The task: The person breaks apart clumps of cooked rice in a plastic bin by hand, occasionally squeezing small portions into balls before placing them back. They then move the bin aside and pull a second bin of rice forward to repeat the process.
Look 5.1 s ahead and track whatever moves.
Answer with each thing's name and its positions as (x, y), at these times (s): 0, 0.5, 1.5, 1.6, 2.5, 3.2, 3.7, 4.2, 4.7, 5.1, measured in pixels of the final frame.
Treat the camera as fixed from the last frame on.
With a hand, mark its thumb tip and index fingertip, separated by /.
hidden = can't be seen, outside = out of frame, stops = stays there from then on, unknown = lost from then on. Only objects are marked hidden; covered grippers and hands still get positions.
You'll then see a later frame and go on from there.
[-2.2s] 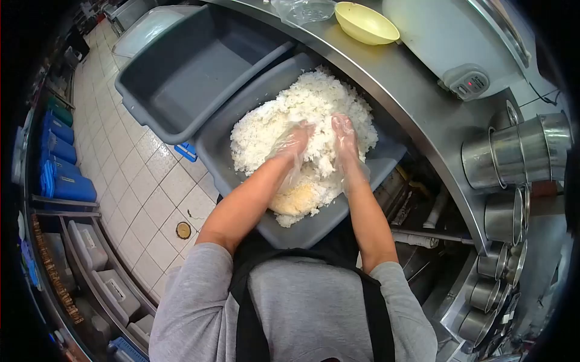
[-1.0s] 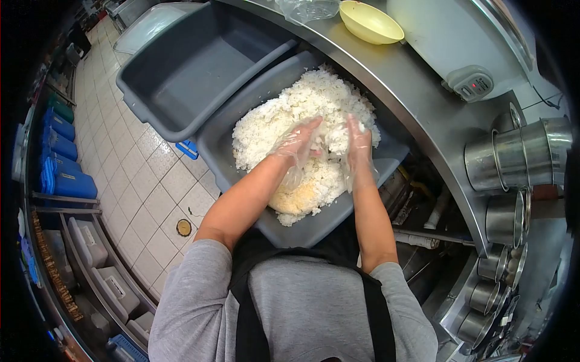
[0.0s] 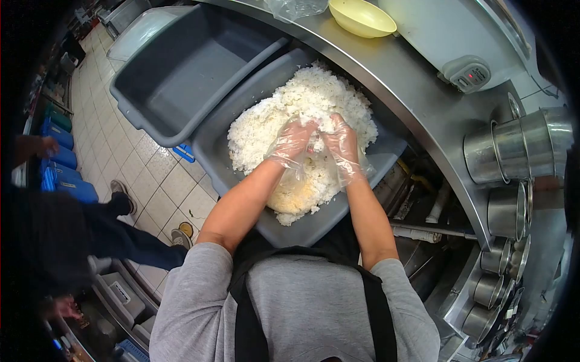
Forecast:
cooked white rice: (305, 122) (303, 123) (316, 125) (315, 127) (313, 130) (323, 126) (331, 128) (319, 125) (321, 122) (314, 120)
left hand: (318, 120)/(310, 126) (324, 123)/(317, 122) (310, 91)/(302, 81) (292, 101)/(283, 98) (317, 146)/(305, 152) (346, 128)/(340, 122) (364, 104)/(359, 89) (345, 188)/(347, 162) (308, 106)/(319, 108) (319, 119)/(318, 123)
right hand: (318, 133)/(326, 118) (316, 132)/(315, 123) (362, 113)/(377, 102) (363, 115)/(377, 103) (334, 150)/(327, 132) (335, 131)/(344, 113) (377, 111)/(381, 110) (366, 118)/(373, 118) (323, 128)/(327, 110) (309, 126)/(308, 125)

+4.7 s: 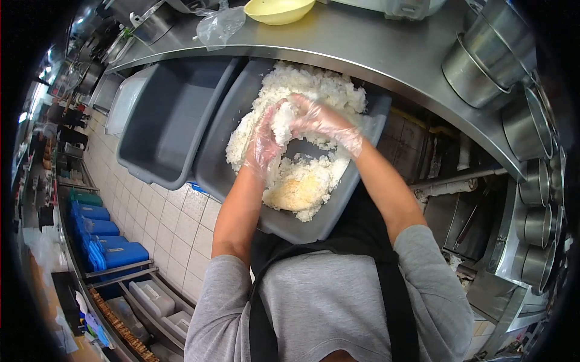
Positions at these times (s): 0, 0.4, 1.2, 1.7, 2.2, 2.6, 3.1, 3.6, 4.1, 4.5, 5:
left hand: (271, 107)/(286, 104) (288, 114)/(293, 117) (267, 109)/(275, 109) (282, 112)/(280, 111) (271, 106)/(275, 108) (290, 113)/(275, 111) (325, 88)/(322, 75) (352, 120)/(345, 101) (332, 159)/(349, 132) (312, 128)/(314, 119) (311, 86)/(297, 92)
right hand: (293, 120)/(293, 103) (282, 124)/(284, 123) (283, 127)/(279, 122) (288, 123)/(284, 113) (274, 141)/(275, 108) (294, 117)/(287, 110) (343, 87)/(343, 75) (342, 85)/(347, 76) (340, 90)/(352, 89) (327, 96)/(326, 81) (313, 91)/(313, 82)

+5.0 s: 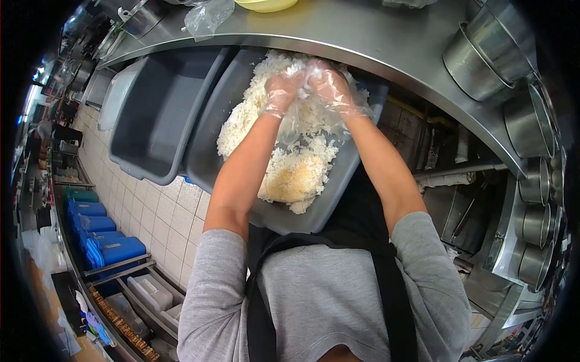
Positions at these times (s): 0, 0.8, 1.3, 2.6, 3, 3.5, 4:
cooked white rice: (290, 98) (291, 105) (286, 113) (279, 101) stops
left hand: (304, 74)/(290, 81) (304, 119)/(304, 85) (317, 175)/(322, 137) (278, 96)/(266, 96) (271, 99)/(264, 98) (294, 108)/(276, 101) (273, 99)/(274, 103)
right hand: (306, 79)/(306, 71) (316, 70)/(321, 58) (313, 77)/(319, 54) (275, 105)/(280, 82) (283, 105)/(288, 92) (275, 124)/(277, 95) (283, 109)/(285, 101)

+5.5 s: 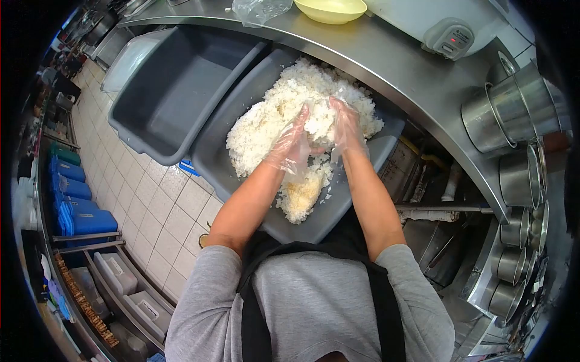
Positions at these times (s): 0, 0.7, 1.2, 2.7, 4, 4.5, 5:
left hand: (305, 106)/(317, 110) (309, 113)/(306, 116) (300, 105)/(298, 114) (299, 103)/(299, 105) (291, 115)/(287, 110) (318, 125)/(316, 135) (319, 112)/(301, 109)
right hand: (332, 104)/(333, 104) (296, 127)/(304, 96) (311, 118)/(312, 113) (302, 118)/(307, 88) (351, 112)/(342, 91) (321, 151)/(323, 129) (326, 123)/(327, 102)

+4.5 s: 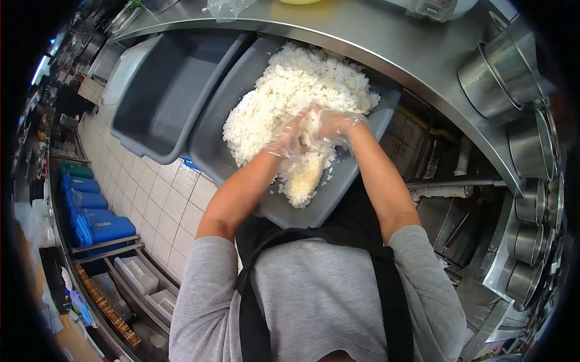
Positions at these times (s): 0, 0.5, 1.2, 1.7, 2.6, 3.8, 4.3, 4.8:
cooked white rice: (299, 101) (301, 99) (301, 101) (306, 101) (295, 102) (293, 103) (294, 100) (290, 90)
large browned rice clump: (304, 176) (304, 176) (304, 176) (304, 176) (304, 176) (311, 170) (318, 136) (283, 86)
left hand: (307, 105)/(310, 116) (306, 92)/(290, 92) (301, 108)/(290, 89) (314, 69)/(309, 67) (310, 136)/(300, 133) (312, 192)/(306, 152) (319, 139)/(322, 125) (290, 93)/(289, 86)
right hand: (315, 132)/(317, 109) (317, 103)/(316, 82) (341, 88)/(356, 72) (343, 82)/(347, 82) (342, 77)/(348, 79) (346, 84)/(348, 63) (331, 82)/(331, 77) (285, 106)/(293, 77)

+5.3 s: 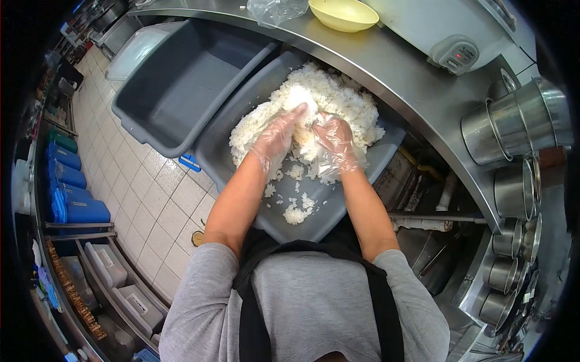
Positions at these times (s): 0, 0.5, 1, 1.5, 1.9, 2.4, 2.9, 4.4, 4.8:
large browned rice clump: (303, 119) (306, 128) (307, 135) (305, 137) (312, 127) (308, 129) (321, 132) (308, 133) (315, 130)
left hand: (305, 108)/(305, 107) (314, 115)/(310, 108) (310, 111)/(299, 111) (307, 118)/(303, 115) (301, 108)/(299, 111) (312, 124)/(307, 120) (307, 112)/(302, 110) (310, 120)/(311, 125) (314, 125)/(310, 121)
right hand: (313, 125)/(319, 113) (302, 130)/(314, 96) (314, 124)/(316, 117) (307, 124)/(310, 109) (306, 118)/(315, 104) (310, 125)/(308, 111) (321, 113)/(325, 105) (310, 124)/(310, 115) (319, 115)/(318, 111)

